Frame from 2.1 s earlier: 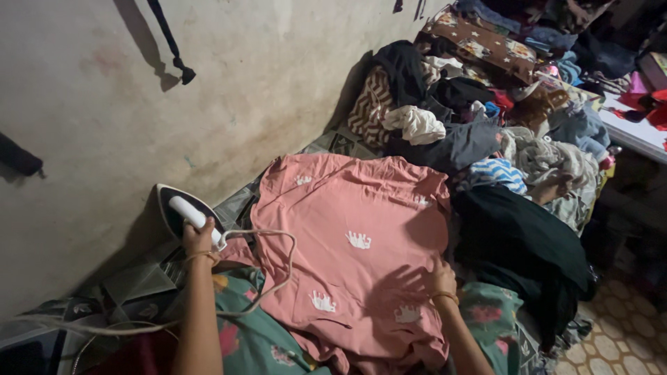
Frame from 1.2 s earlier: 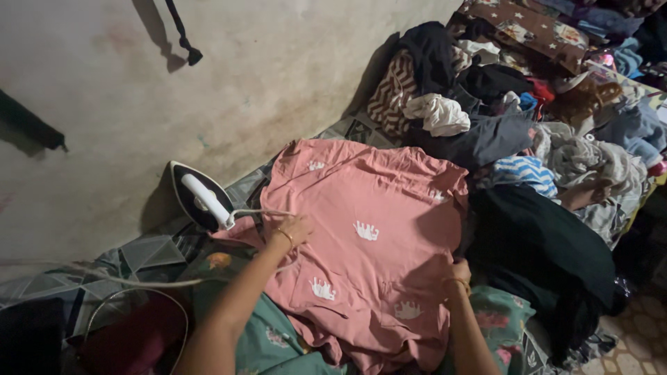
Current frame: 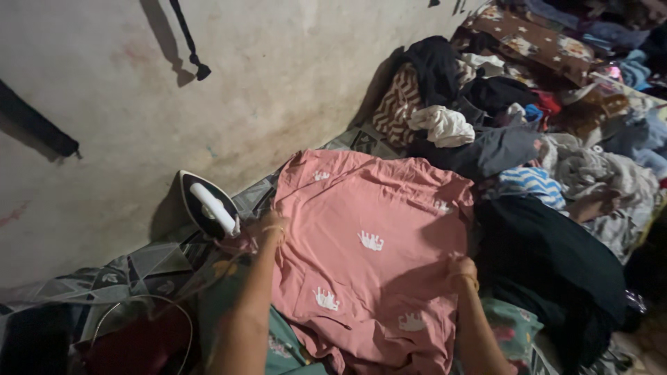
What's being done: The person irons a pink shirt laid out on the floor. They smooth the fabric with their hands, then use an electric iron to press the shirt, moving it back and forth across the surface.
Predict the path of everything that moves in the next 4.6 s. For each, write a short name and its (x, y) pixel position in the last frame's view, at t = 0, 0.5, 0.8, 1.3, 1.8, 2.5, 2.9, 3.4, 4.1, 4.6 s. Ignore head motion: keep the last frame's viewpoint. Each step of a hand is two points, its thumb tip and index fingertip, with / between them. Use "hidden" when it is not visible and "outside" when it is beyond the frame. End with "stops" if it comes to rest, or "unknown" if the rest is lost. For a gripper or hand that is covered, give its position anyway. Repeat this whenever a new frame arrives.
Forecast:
pink shirt with white elephant prints: (369, 245) (380, 271) (368, 293) (371, 292) (364, 289) (374, 248) (373, 249) (376, 258) (376, 259) (373, 265)
left hand: (282, 208)/(276, 212) (259, 244)/(259, 225) (259, 249)/(254, 249) (306, 200)/(304, 196) (293, 204)/(283, 199) (324, 212)/(316, 191) (339, 261)/(342, 242) (329, 285)/(333, 279) (328, 223)/(311, 207) (299, 174)/(287, 172)
right hand: (449, 244)/(460, 255) (497, 296)/(499, 297) (488, 334)/(490, 336) (461, 249)/(466, 239) (472, 247)/(463, 234) (416, 233)/(427, 213) (438, 264)/(454, 252) (464, 287)/(470, 274) (434, 250)/(449, 244) (465, 203)/(471, 206)

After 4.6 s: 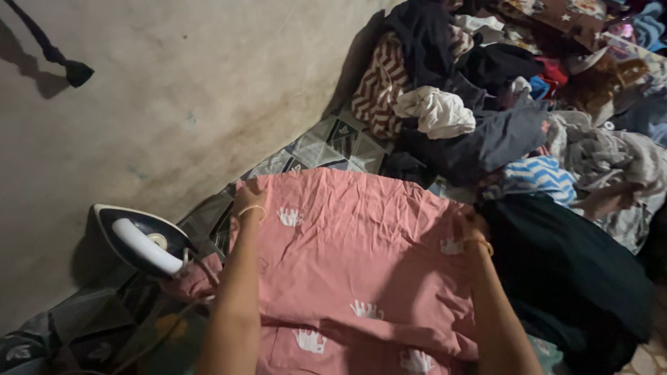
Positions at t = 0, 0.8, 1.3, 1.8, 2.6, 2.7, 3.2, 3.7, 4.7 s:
pink shirt with white elephant prints: (360, 286) (360, 288) (357, 286) (362, 289) (362, 289) (362, 289) (362, 289) (354, 279) (348, 271)
black and white electric iron: (143, 243) (143, 243) (143, 243) (160, 240) (310, 263) (327, 265) (318, 268) (307, 199) (288, 249)
left hand: (264, 191)/(250, 189) (255, 190)/(246, 187) (232, 218)/(219, 208) (191, 243)/(179, 246) (318, 239)/(314, 228) (336, 247)/(333, 244) (243, 218)/(236, 216) (243, 221)/(247, 205) (236, 206)/(215, 193)
right hand: (460, 208)/(466, 210) (455, 210)/(460, 201) (383, 305)/(379, 293) (366, 356)/(358, 343) (384, 331)/(384, 316) (386, 315)/(388, 298) (322, 255)/(335, 233) (306, 184)/(308, 167) (287, 236)/(286, 215)

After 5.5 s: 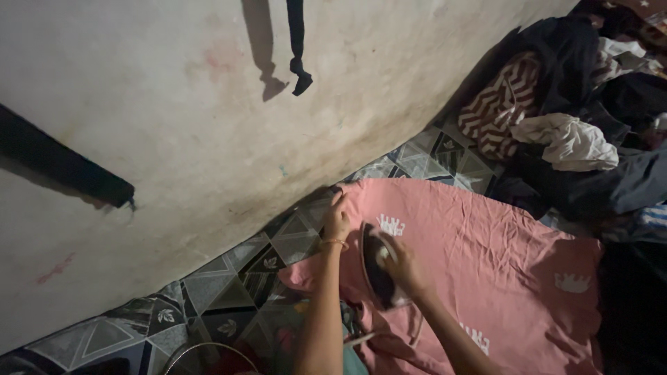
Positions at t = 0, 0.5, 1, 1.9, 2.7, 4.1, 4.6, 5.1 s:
pink shirt with white elephant prints: (464, 292) (460, 288) (460, 286) (459, 288) (461, 296) (461, 296) (461, 296) (454, 303)
black and white electric iron: (384, 266) (366, 249) (359, 238) (353, 219) (369, 216) (411, 211) (436, 224) (446, 256)
left hand: (343, 210)/(347, 194) (331, 199)/(323, 185) (331, 198)/(322, 185) (334, 202)/(328, 193) (341, 216)/(332, 204) (354, 225)/(337, 207) (351, 225)/(334, 206) (347, 220)/(350, 204)
right hand: (383, 255)/(382, 231) (362, 233)/(361, 211) (359, 224)/(355, 201) (346, 205)/(349, 188) (371, 201)/(368, 183) (415, 199)/(410, 182) (441, 212)/(440, 195) (449, 242)/(451, 222)

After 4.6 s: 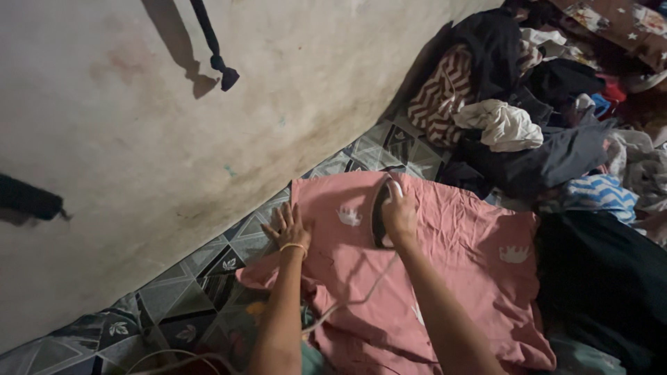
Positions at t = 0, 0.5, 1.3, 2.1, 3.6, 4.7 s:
pink shirt with white elephant prints: (415, 279) (414, 285) (399, 277) stops
black and white electric iron: (390, 211) (401, 241) (378, 254) (422, 210) (434, 256) (419, 202)
left hand: (312, 220)/(295, 204) (309, 216)/(311, 201) (327, 223)/(320, 204) (329, 223)/(319, 203) (332, 225)/(312, 200) (332, 224)/(313, 200)
right hand: (392, 199)/(391, 183) (402, 227)/(403, 208) (377, 241)/(375, 223) (429, 194)/(432, 176) (437, 247)/(442, 226) (425, 192)/(427, 172)

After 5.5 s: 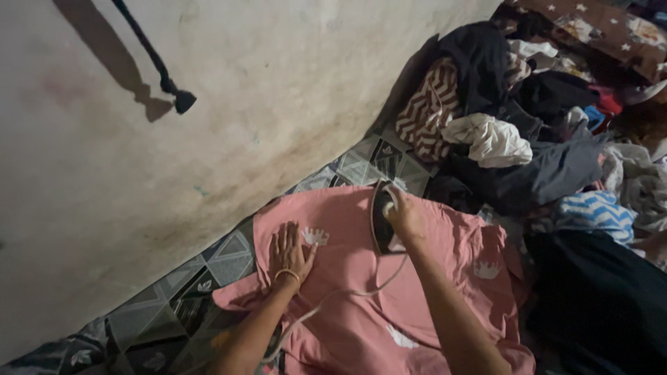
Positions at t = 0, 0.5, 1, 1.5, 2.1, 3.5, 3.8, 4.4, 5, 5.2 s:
pink shirt with white elephant prints: (384, 300) (384, 300) (384, 300) (384, 300) (384, 300) (384, 300) (384, 300) (386, 309) (358, 305) (361, 311)
black and white electric iron: (389, 217) (395, 299) (375, 203) (387, 312) (342, 212) (427, 255) (434, 224) (450, 299) (410, 297) (420, 293)
left hand: (314, 246)/(295, 223) (314, 250)/(298, 226) (313, 248)/(298, 226) (310, 251)/(298, 228) (311, 248)/(297, 226) (311, 248)/(299, 225) (310, 246)/(299, 224) (284, 229)/(272, 210) (236, 237)/(224, 220) (301, 215)/(292, 194)
right hand: (393, 211)/(392, 191) (396, 294)/(393, 267) (377, 196)/(376, 174) (384, 307)/(382, 281) (343, 196)/(339, 180) (434, 245)/(436, 223) (443, 213)/(446, 195) (453, 286)/(457, 264) (415, 281)/(414, 258) (413, 280)/(424, 259)

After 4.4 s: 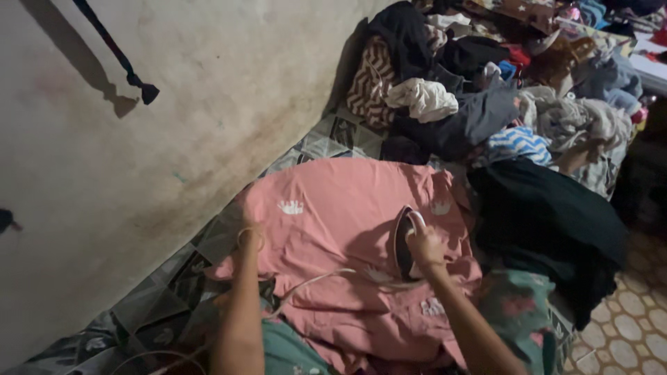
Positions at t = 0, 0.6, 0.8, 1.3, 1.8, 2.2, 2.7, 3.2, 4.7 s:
pink shirt with white elephant prints: (360, 262) (334, 262) (336, 265) (333, 264) (330, 262) (327, 265) (329, 261) (344, 258) (333, 262)
black and white electric iron: (412, 243) (377, 246) (383, 238) (386, 233) (386, 233) (386, 233) (386, 233) (386, 233) (402, 231)
left hand: (258, 213)/(245, 199) (214, 227)/(200, 213) (271, 196)/(259, 179) (335, 210)/(322, 191) (332, 213)/(320, 193) (332, 215)/(321, 195) (333, 212)/(321, 193) (417, 269)/(415, 252) (316, 223)/(294, 205)
right hand: (413, 231)/(413, 213) (379, 233)/(375, 214) (376, 231)/(381, 209) (425, 201)/(433, 202) (434, 174)/(443, 176) (410, 180)/(415, 182) (434, 191)/(434, 202) (442, 275)/(451, 257) (398, 219)/(398, 203)

